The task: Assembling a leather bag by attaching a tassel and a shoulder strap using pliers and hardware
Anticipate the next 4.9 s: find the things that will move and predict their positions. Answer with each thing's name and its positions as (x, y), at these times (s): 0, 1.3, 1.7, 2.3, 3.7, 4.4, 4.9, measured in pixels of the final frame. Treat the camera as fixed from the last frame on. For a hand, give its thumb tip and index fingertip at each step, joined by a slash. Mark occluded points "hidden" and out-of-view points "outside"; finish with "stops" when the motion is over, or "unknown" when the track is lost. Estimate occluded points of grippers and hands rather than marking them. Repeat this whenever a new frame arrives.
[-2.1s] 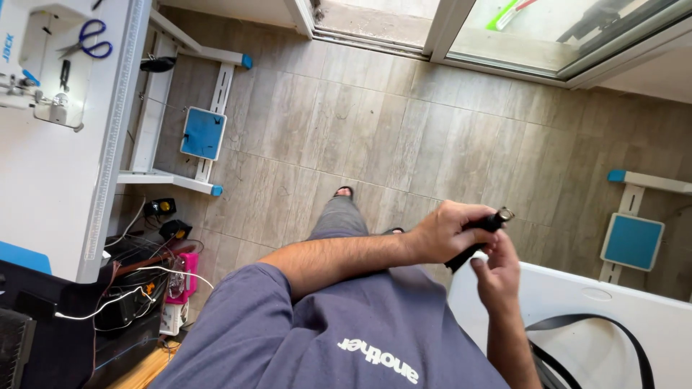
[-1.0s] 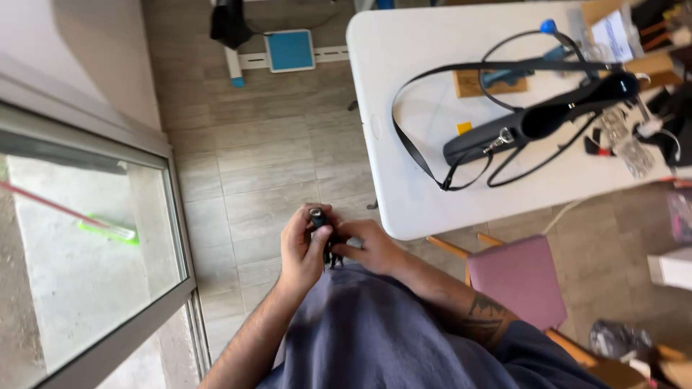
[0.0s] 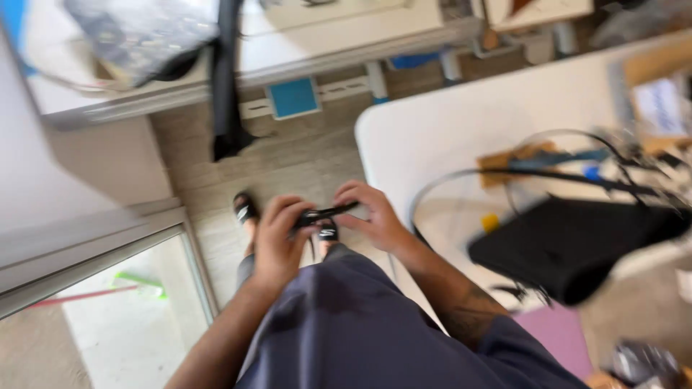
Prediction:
black leather tassel with metal ring: (317, 216) (202, 79) (213, 83) (230, 101) (265, 102) (201, 111) (165, 105)
hardware organizer box with clear lid: (141, 27) outside (134, 3) (137, 0) outside outside outside
left hand: (320, 225)/(315, 207) (117, 57)/(115, 65) (115, 62)/(132, 84) outside (162, 127)/(154, 112) outside outside
right hand: (331, 224)/(332, 203) (195, 87)/(203, 74) (207, 91)/(211, 75) (223, 110)/(227, 98) (260, 112)/(266, 100) (191, 115)/(200, 113) (155, 109)/(165, 105)

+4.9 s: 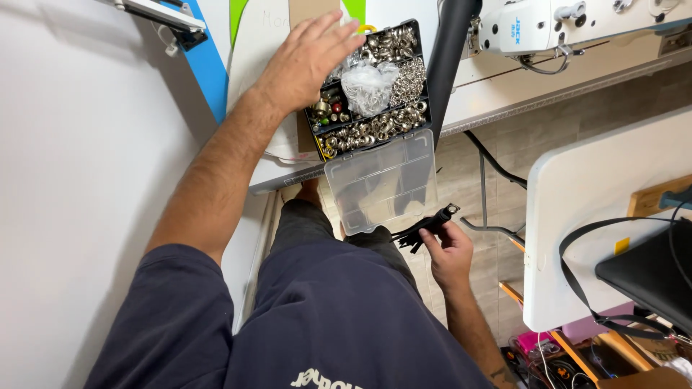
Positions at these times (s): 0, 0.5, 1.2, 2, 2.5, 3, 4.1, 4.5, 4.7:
black leather tassel with metal ring: (429, 224) (430, 218) (432, 209) (431, 210) (425, 207) (429, 207) (433, 215) (433, 222) (432, 225)
small clear bag of metal hardware: (327, 59) (329, 57) (283, 29) (252, 41) (299, 95) (336, 110) (301, 90) (276, 71) (278, 63)
left hand: (309, 78)/(359, 36) (309, 69)/(337, 55) (273, 27)/(283, 18) (254, 48)/(241, 28) (295, 91)/(299, 86) (337, 116)/(324, 119) (299, 89)/(298, 83) (262, 48)/(287, 47) (304, 63)/(296, 48)
right hand: (421, 229)/(424, 219) (423, 223)/(427, 212) (425, 215)/(427, 208) (424, 216)/(426, 209) (418, 211)/(420, 206) (421, 215)/(424, 206) (423, 220)/(426, 214) (423, 226)/(426, 221) (423, 229)/(427, 222)

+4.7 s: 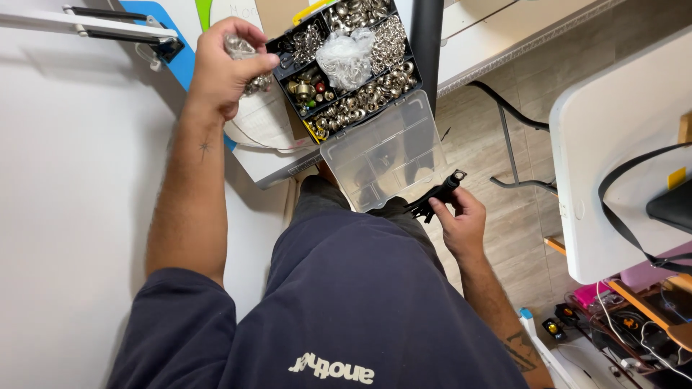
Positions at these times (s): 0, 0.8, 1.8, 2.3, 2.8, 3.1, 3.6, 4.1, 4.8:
black leather tassel with metal ring: (440, 193) (446, 212) (455, 219) (469, 231) (473, 233) (472, 228) (475, 228) (462, 217) (468, 226)
small clear bag of metal hardware: (249, 63) hidden (464, 253) (330, 67) (338, 62) (325, 59) (333, 75) (356, 96) (356, 96)
black metal snap hook: (284, 58) hidden (435, 209) (453, 221) (459, 220) (458, 216) (461, 215) (444, 207) hidden
left hand: (275, 57)/(264, 43) (288, 57)/(288, 61) (431, 211)/(428, 204) (307, 44)/(316, 34) (315, 57)/(311, 30) (293, 62)/(311, 40) (297, 87)/(298, 58) (439, 206)/(441, 197) (308, 23)/(308, 25)
right hand: (432, 199)/(435, 191) (438, 215)/(444, 206) (430, 217)/(438, 208) (450, 223)/(454, 219) (456, 225)/(458, 219) (454, 221)/(457, 215) (458, 219)/(460, 213) (441, 211)/(445, 201) (451, 217)/(450, 211)

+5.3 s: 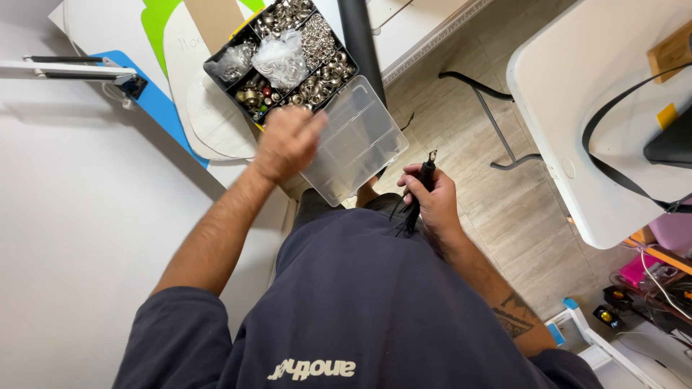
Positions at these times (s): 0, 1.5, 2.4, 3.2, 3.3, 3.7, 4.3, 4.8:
black leather tassel with metal ring: (423, 184) (494, 175) (649, 159) outside outside outside outside outside
hardware organizer box with clear lid: (282, 61) (289, 62) (345, 60) (345, 60) (345, 60) (345, 60) hidden hidden
black leather bag with shoulder strap: (673, 145) (673, 145) (673, 145) (673, 145) (673, 145) (673, 145) outside outside
left hand: (311, 133)/(322, 120) (295, 56)/(267, 10) (688, 144)/(691, 131) outside outside outside outside outside
right hand: (407, 177)/(407, 171) (530, 167)/(502, 146) (620, 193)/(613, 194) outside outside outside outside outside

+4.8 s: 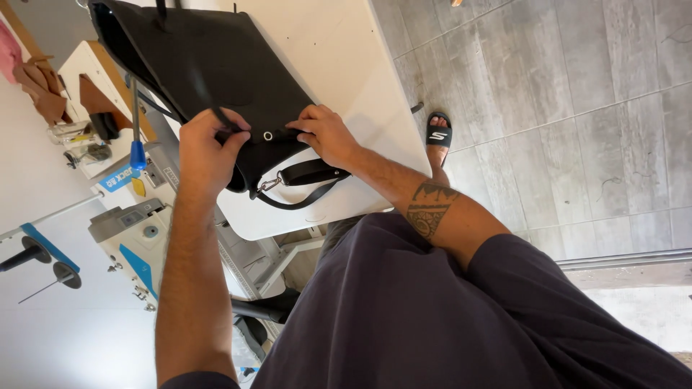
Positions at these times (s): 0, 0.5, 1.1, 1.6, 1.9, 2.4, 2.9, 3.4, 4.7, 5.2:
black leather tassel with metal ring: (291, 134) (279, 129) (283, 128) (284, 123) (283, 121) (286, 121) (298, 117) (337, 120) (339, 130) (344, 136)
black leather bag with shoulder strap: (211, 76) (211, 75) (199, 83) (203, 81) (203, 77) (205, 75) (193, 80) (201, 93) (220, 97) (220, 97)
left hand: (245, 135)/(246, 127) (242, 139)/(236, 139) (245, 134)/(246, 146) (232, 122)/(219, 141) (230, 118)/(215, 139) (232, 116)/(218, 136) (213, 108)/(200, 128) (291, 91)/(302, 48) (243, 152)/(198, 110) (241, 157)/(192, 114)
right hand: (297, 134)/(289, 125) (285, 127)/(276, 121) (285, 131)/(278, 118) (286, 124)/(279, 114) (287, 124)/(279, 114) (290, 123)/(282, 113) (302, 121)/(295, 111) (339, 122)/(329, 114) (342, 134)/(334, 126) (347, 140)/(339, 132)

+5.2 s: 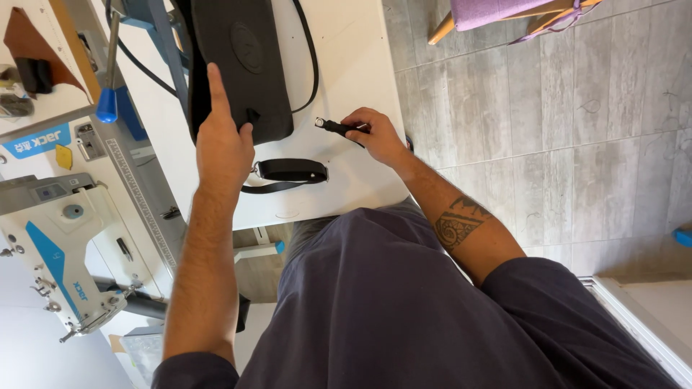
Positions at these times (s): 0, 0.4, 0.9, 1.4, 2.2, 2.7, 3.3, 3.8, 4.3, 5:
black leather tassel with metal ring: (344, 129) (331, 130) (287, 122) (264, 124) (265, 120) (263, 120) (239, 86) (244, 85) (222, 92) (223, 96)
black leather bag with shoulder strap: (238, 56) (230, 58) (226, 60) (227, 61) (228, 55) (226, 54) (220, 47) (221, 46) (200, 47) (202, 46)
left hand: (245, 126)/(204, 66) (231, 124)/(191, 79) (228, 138)/(197, 94) (233, 129)/(202, 92) (222, 127)/(206, 103) (226, 124)/(216, 109) (211, 91)/(209, 89) (205, 86)/(202, 94) (175, 93)/(157, 92) (177, 96)/(167, 94)
right hand: (346, 133)/(340, 124) (334, 136)/(327, 124) (292, 131)/(284, 117) (265, 130)/(255, 111) (322, 128)/(318, 121) (260, 126)/(259, 101) (234, 93)/(223, 76) (252, 66)/(245, 37) (391, 97)/(386, 95) (293, 115)/(293, 114)

